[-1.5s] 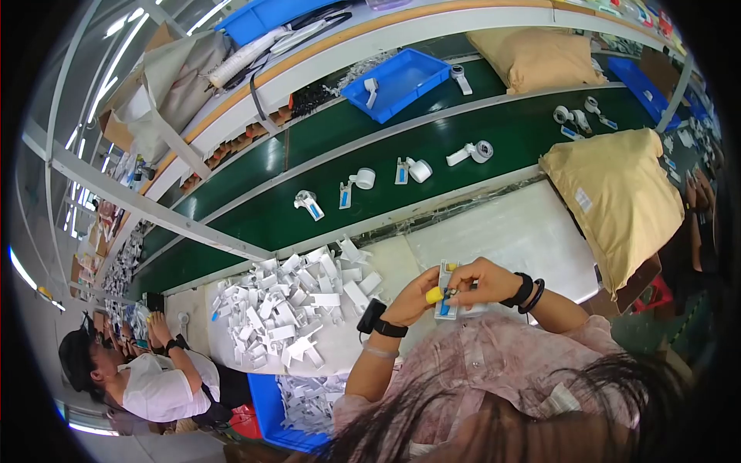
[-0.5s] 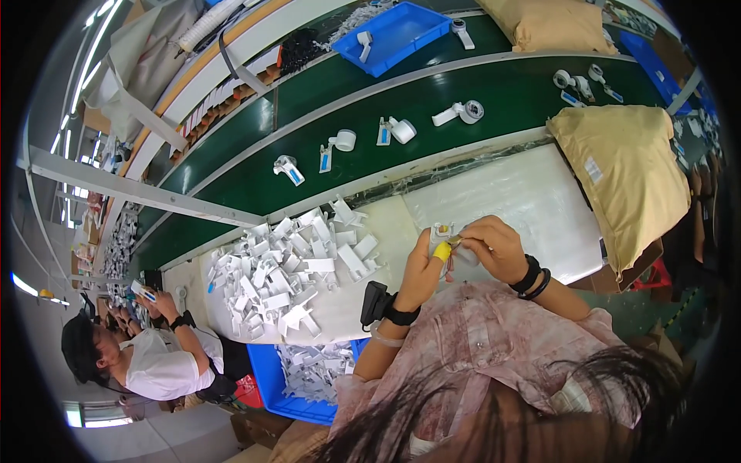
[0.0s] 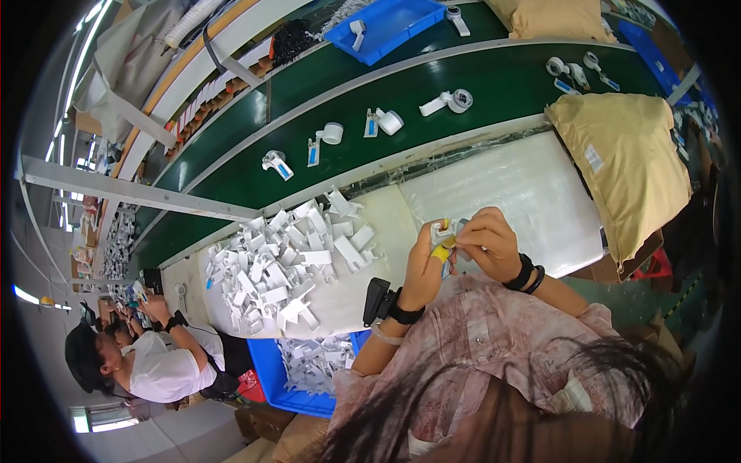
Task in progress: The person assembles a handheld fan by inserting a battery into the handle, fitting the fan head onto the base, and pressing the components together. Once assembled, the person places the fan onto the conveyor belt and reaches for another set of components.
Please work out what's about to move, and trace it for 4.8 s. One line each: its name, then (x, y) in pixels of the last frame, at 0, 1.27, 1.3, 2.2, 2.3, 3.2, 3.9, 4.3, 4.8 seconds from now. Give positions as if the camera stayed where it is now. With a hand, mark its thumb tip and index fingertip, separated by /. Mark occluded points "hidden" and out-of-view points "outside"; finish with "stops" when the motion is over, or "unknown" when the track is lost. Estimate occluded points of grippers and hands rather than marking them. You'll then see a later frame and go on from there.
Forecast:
white handheld fan with blue battery: (449, 237) (456, 238) (456, 239) (442, 234) (442, 234) (448, 243) (452, 249) (455, 255) (457, 255)
left hand: (441, 249)/(447, 223) (454, 254)/(450, 232) (454, 254)/(449, 231) (439, 251)/(442, 227) (439, 251)/(442, 227) (447, 257)/(446, 236) (458, 267)/(445, 231) (459, 273)/(446, 235) (461, 274)/(449, 235)
right hand: (461, 246)/(461, 240) (465, 246)/(465, 242) (465, 245)/(465, 242) (448, 245)/(447, 239) (447, 245)/(446, 239) (456, 253)/(452, 250) (462, 265)/(460, 261) (465, 270)/(463, 267) (469, 271)/(464, 267)

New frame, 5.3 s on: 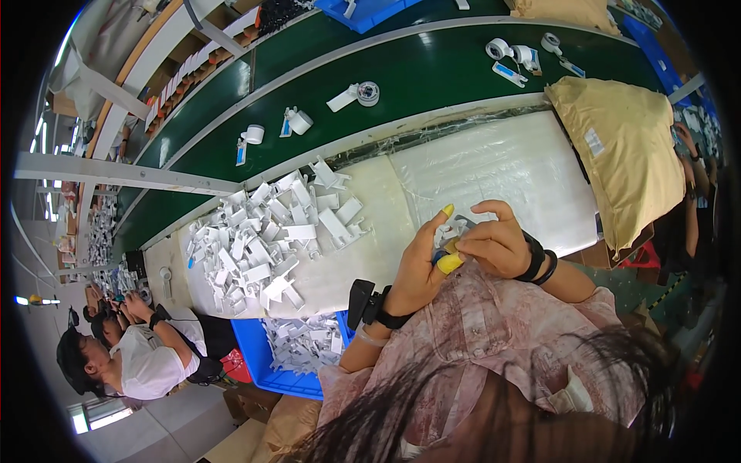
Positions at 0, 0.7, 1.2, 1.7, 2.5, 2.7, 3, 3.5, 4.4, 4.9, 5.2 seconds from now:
white handheld fan with blue battery: (453, 233) (452, 234) (459, 231) (454, 219) (461, 224) (461, 226) (463, 226) (462, 224) (455, 220) (451, 223) (447, 217)
left hand: (457, 252)/(444, 210) (450, 252)/(445, 216) (449, 248)/(451, 222) (445, 238)/(445, 214) (461, 250)/(449, 211) (467, 254)/(449, 215) (461, 249)/(454, 213) (455, 246)/(454, 220) (450, 242)/(450, 221) (443, 236)/(447, 226) (444, 232)/(443, 220)
right hand: (468, 251)/(462, 244) (464, 248)/(461, 242) (463, 248)/(462, 244) (458, 238)/(457, 234) (471, 243)/(470, 239) (469, 244)/(470, 241) (471, 241)/(471, 237) (469, 239)/(470, 234) (464, 235)/(463, 230) (460, 237)/(459, 235) (457, 229)/(454, 224)

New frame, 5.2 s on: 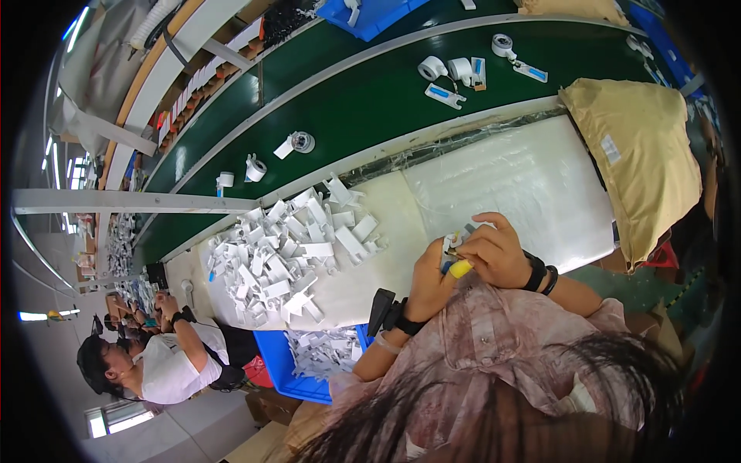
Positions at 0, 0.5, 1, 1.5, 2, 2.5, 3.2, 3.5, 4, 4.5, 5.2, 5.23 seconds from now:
white handheld fan with blue battery: (455, 245) (459, 237) (452, 241) (363, 158) (343, 132) (338, 139) (307, 151) stops
white handheld fan with blue battery: (438, 82) (438, 82) (438, 82) (438, 82) (438, 82) (329, 81) (351, 175) (375, 242) (450, 301) (488, 298) (484, 278) (484, 277)
left hand: (455, 255)/(455, 241) (454, 252)/(454, 240) (444, 248)/(439, 241) (355, 144)/(367, 148) (333, 121)/(349, 130) (326, 126)/(342, 134) (433, 221)/(432, 182) (424, 235)/(426, 218) (439, 240)/(440, 221) (456, 262)/(457, 234) (459, 265)/(464, 238) (459, 265)/(464, 238)
right hand: (468, 253)/(464, 249) (467, 228)/(454, 227) (461, 237)/(454, 226) (464, 140)/(455, 131) (429, 97)/(423, 93) (423, 105)/(420, 100) (431, 207)/(425, 213) (457, 227)/(445, 217) (469, 241)/(467, 235) (476, 251)/(475, 249) stops

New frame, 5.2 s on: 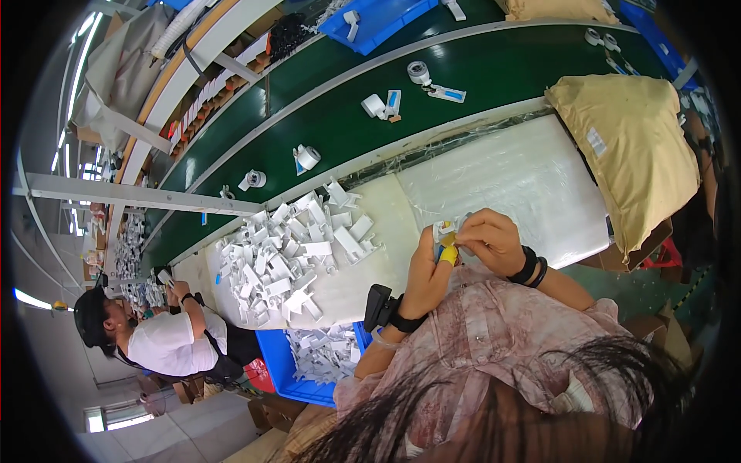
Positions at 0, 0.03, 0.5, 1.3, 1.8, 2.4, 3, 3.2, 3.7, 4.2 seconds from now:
white handheld fan with blue battery: (448, 236) (448, 236) (448, 236) (447, 235) (444, 234) (413, 203) (281, 150) stops
white handheld fan with blue battery: (383, 105) (383, 105) (383, 105) (383, 105) (383, 105) (383, 105) (383, 105) (298, 92) (296, 80) (413, 189)
left hand: (445, 253)/(449, 227) (445, 253)/(450, 228) (448, 251)/(446, 228) (450, 247)/(449, 234) (448, 245)/(450, 233) (406, 211)/(413, 201) (348, 141)/(337, 126) (361, 129)/(350, 117) (359, 138)/(352, 130) (431, 196)/(423, 176)
right hand: (463, 242)/(459, 238) (463, 242)/(459, 237) (462, 242)/(461, 236) (459, 245)/(456, 237) (455, 246)/(454, 239) (442, 223)/(440, 208) (446, 223)/(443, 219) (443, 227)/(440, 223) (444, 217)/(440, 209) (446, 213)/(442, 208)

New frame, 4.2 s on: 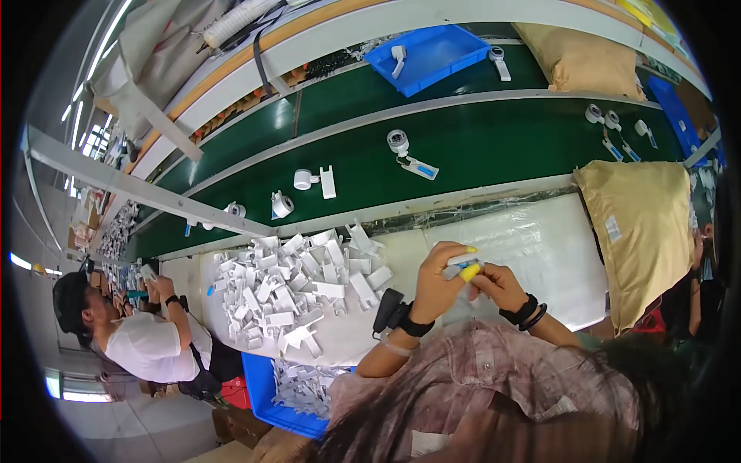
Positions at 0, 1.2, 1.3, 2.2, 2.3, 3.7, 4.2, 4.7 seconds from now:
white handheld fan with blue battery: (463, 266) (478, 333) (478, 335) (483, 318) (485, 320) (491, 319) (484, 315) (473, 253)
left hand: (467, 268)/(465, 249) (464, 311)/(467, 305) (466, 316)/(468, 308) (468, 321)/(470, 296) (471, 325)/(473, 299) (476, 322)/(475, 310) (470, 312)/(474, 304) (373, 243)/(376, 235)
right hand: (473, 282)/(469, 276) (501, 330)/(493, 329) (495, 334)/(490, 328) (490, 317)/(491, 313) (488, 320)/(491, 318) (485, 320)/(489, 317) (480, 315)/(483, 312) (485, 243)/(486, 241)

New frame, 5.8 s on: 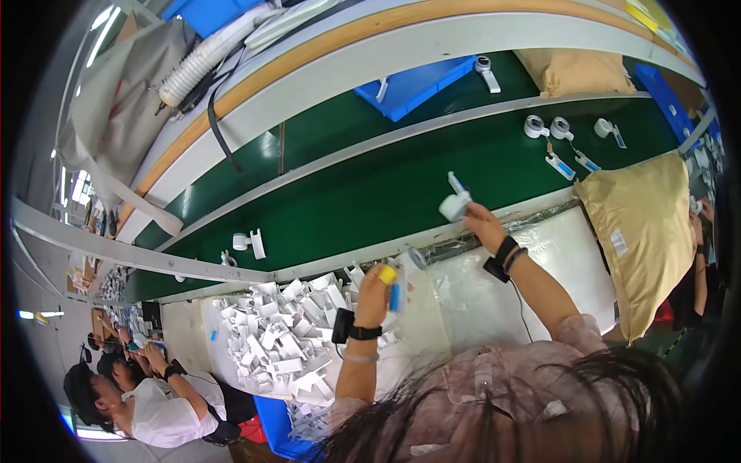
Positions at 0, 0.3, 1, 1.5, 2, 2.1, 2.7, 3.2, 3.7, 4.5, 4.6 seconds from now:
white handheld fan with blue battery: (456, 199) (429, 226) stops
white handheld fan with blue battery: (402, 278) (447, 327) (488, 357) (494, 344) (493, 344) (494, 347) (500, 354) (500, 353) stops
left hand: (386, 268)/(395, 265) (451, 314)/(451, 315) (469, 366)/(482, 330) (488, 348)/(487, 329) (485, 346)/(487, 331) (485, 351)/(489, 334) (491, 361)/(496, 344) (487, 359)/(494, 344) (489, 360)/(495, 340) (491, 353)/(494, 339) (490, 352)/(492, 339)
right hand: (465, 219)/(468, 202) (455, 278)/(443, 270) (504, 355)/(497, 351) (503, 359)/(501, 354) (508, 342)/(508, 337) (507, 348)/(508, 344) (504, 354)/(508, 353) stops

